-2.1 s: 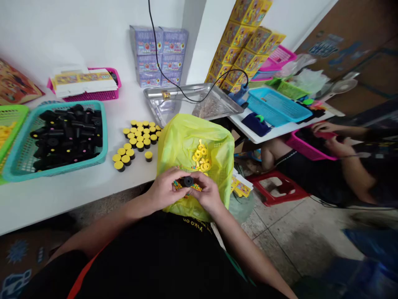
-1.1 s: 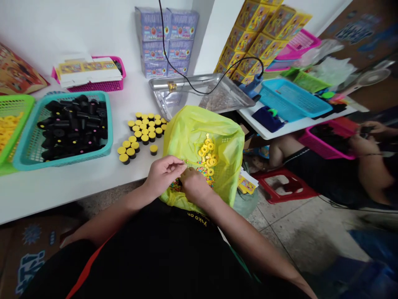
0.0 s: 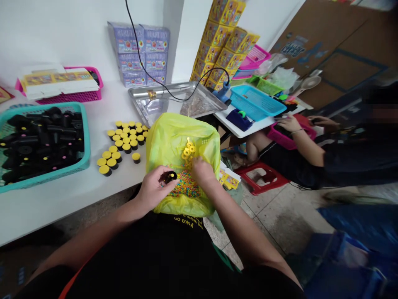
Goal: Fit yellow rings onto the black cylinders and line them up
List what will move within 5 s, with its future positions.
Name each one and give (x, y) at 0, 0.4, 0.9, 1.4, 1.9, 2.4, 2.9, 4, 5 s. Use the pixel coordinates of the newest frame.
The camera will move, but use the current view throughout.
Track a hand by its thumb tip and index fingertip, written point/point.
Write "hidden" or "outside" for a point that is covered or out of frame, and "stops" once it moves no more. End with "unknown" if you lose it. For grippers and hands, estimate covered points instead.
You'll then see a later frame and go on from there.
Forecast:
black cylinder: (169, 177) (170, 177) (172, 179) (169, 180) (169, 180) (175, 178) (180, 177) (180, 173) (179, 199)
yellow ring cap: hidden hidden (191, 159) (176, 178) (175, 180) (179, 181) (180, 181) (181, 176) (180, 212)
left hand: (178, 181)/(174, 175) (179, 182)/(175, 176) (181, 184)/(176, 177) (182, 186)/(174, 179) (181, 184)/(171, 183) (175, 174)/(176, 179) (180, 174)/(176, 180) (178, 176)/(177, 172) (181, 220)/(182, 198)
right hand: (198, 166)/(195, 163) (194, 164)/(193, 163) (189, 161)/(188, 162) (175, 175)/(175, 173) (174, 173)/(174, 174) (179, 172)/(180, 176) (181, 169)/(181, 174) (186, 172)/(183, 171) (181, 216)/(180, 188)

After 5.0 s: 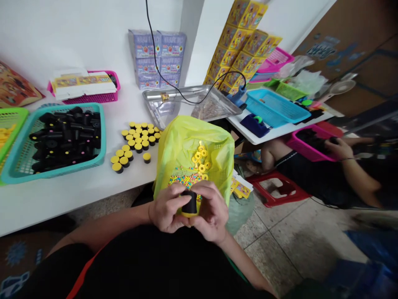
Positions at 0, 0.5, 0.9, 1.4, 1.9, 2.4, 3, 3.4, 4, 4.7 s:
black cylinder: (189, 202) (188, 207) (196, 187) (190, 180) (187, 179) (189, 181) (191, 192) (191, 199) (189, 208) (187, 182)
yellow ring cap: (189, 214) (188, 219) (202, 189) (195, 177) (189, 175) (190, 174) (193, 183) (193, 189) (191, 200) (189, 178)
left hand: (190, 222)/(193, 201) (187, 228)/(187, 214) (203, 198)/(203, 180) (197, 186)/(194, 176) (195, 184)/(188, 176) (194, 188)/(189, 177) (196, 204)/(200, 183) (194, 212)/(199, 189) (189, 220)/(196, 202) (188, 188)/(187, 181)
right hand: (190, 219)/(191, 190) (190, 224)/(189, 197) (202, 178)/(196, 184) (194, 171)/(190, 182) (186, 188)/(189, 175) (189, 187)/(191, 176) (188, 200)/(193, 182) (186, 206)/(193, 192) (185, 214)/(188, 206) (188, 191)/(192, 178)

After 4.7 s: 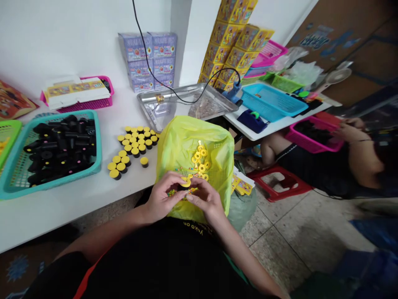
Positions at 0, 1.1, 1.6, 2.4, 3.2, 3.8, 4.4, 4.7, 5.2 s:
black cylinder: (185, 186) (164, 187) (142, 172) (138, 170) stops
yellow ring cap: (186, 182) (166, 183) (142, 168) (137, 167) stops
black cylinder: hidden hidden hidden hidden (194, 184) (190, 190) (183, 190) (188, 186) (187, 185)
left hand: (186, 193)/(184, 185) (168, 190)/(169, 180) (142, 171)/(143, 172) (85, 166)/(83, 162) (187, 183)/(185, 178) (181, 175)/(181, 178) (183, 177)/(181, 176) (182, 183)/(183, 178) (194, 190)/(190, 186)
right hand: (186, 195)/(189, 181) (173, 191)/(172, 182) (172, 193)/(173, 190) (168, 192)/(167, 194) (192, 188)/(189, 182) (189, 193)/(186, 189) (186, 193)/(181, 192) (188, 191)/(188, 185) (208, 179)/(206, 175)

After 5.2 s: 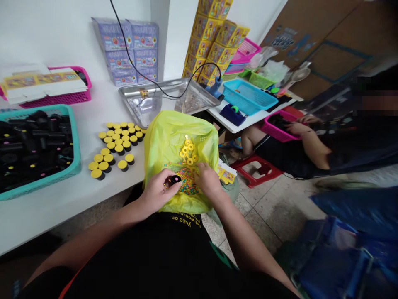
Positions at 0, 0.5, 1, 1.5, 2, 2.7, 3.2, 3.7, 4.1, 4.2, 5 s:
black cylinder: (173, 179) (173, 180) (173, 182) (173, 180) (180, 180) (175, 184) (173, 185) (123, 180) (122, 179) (119, 177) (119, 177)
yellow ring cap: hidden (191, 171) (179, 181) (180, 178) (184, 177) (177, 180) (177, 181) (122, 177) (120, 176) (118, 174) (118, 174)
left hand: (180, 184)/(177, 180) (182, 183)/(174, 180) (184, 188)/(176, 183) (182, 184)/(177, 180) (183, 175)/(176, 183) (179, 174)/(174, 182) (188, 188)/(178, 185) (132, 177)/(124, 176) (131, 178)/(124, 176) (134, 178)/(129, 181) (146, 178)/(144, 170)
right hand: (194, 172)/(193, 168) (190, 172)/(192, 172) (178, 177)/(183, 181) (180, 176)/(184, 179) (180, 175)/(184, 178) (181, 176)/(182, 179) (179, 178)/(181, 179) (156, 191)/(161, 193) (155, 193)/(160, 195) (153, 193)/(160, 195) (150, 194)/(158, 196)

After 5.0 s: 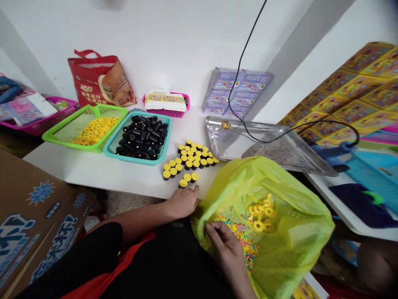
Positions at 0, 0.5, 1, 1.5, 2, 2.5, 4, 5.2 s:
black cylinder: hidden hidden hidden hidden (141, 142) (220, 217) (219, 215) (218, 214)
basket lined with yellow-green bag: (261, 223) (260, 222) (244, 217) (237, 212) (240, 209) stops
left hand: (199, 202)/(199, 192) (150, 157)/(147, 157) (143, 160)/(147, 157) (138, 159)/(141, 155) (148, 144)/(145, 142) (222, 219)/(220, 215) (223, 228)/(222, 218) (226, 227)/(224, 218)
right hand: (208, 224)/(209, 232) (194, 234)/(204, 236) (187, 224)/(187, 224) (200, 222)/(203, 226) (229, 213)/(232, 222) (217, 224)/(216, 216) (226, 223)/(226, 216) (234, 213)/(233, 216)

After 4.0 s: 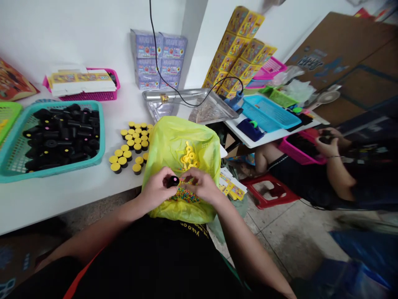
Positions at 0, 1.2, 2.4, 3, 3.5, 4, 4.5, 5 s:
black cylinder: (172, 181) (171, 181) (179, 182) (177, 183) (177, 186) (160, 192) (124, 181) hidden
yellow ring cap: hidden (178, 178) (181, 180) (179, 178) (180, 183) (165, 191) (125, 178) hidden
left hand: (177, 189)/(175, 182) (180, 187)/(176, 182) (179, 174)/(177, 183) (178, 173)/(174, 181) (181, 174)/(174, 183) (174, 199)/(168, 192) (134, 180)/(118, 172) (146, 163)/(121, 149)
right hand: (182, 184)/(181, 178) (181, 174)/(182, 176) (179, 175)/(181, 177) (188, 177)/(180, 176) (179, 180)/(179, 179) (166, 186)/(168, 187) (150, 200)/(156, 202) (150, 200)/(157, 204)

